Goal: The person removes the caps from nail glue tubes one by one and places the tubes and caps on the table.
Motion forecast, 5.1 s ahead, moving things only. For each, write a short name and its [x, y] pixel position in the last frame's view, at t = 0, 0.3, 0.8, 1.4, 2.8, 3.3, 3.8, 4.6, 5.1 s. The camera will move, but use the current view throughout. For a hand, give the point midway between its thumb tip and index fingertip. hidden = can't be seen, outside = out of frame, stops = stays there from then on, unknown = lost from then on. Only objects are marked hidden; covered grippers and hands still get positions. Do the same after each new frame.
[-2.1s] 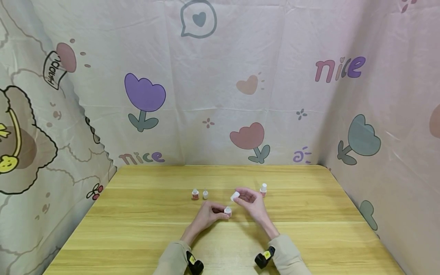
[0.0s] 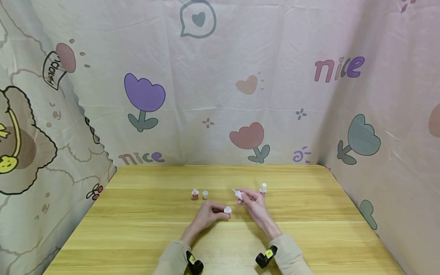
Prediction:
small pink nail glue bottle: [228, 212] [228, 212] [227, 212] [225, 207] [226, 195] stops
left hand: [226, 216] [226, 216] [226, 216] [224, 211] [224, 197] [223, 196] [223, 196] [223, 196] [220, 195]

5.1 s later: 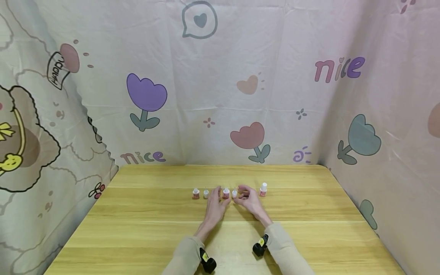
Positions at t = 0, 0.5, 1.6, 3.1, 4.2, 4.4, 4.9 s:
left hand: [220, 195] [220, 196] [229, 204] [256, 193] [262, 197] stops
right hand: [232, 196] [236, 199] [257, 205] [275, 202] stops

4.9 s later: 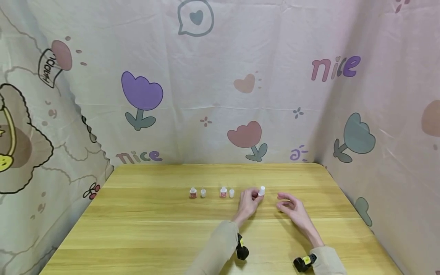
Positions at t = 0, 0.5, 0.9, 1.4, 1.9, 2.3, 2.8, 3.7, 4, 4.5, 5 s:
pink nail glue bottle with white cap: [261, 192] [256, 201] [245, 207] [233, 211] stops
left hand: [259, 197] [255, 207] [244, 215] [231, 219] stops
right hand: [275, 201] [272, 202] [266, 203] [257, 205] [242, 207] [235, 209] [229, 211] stops

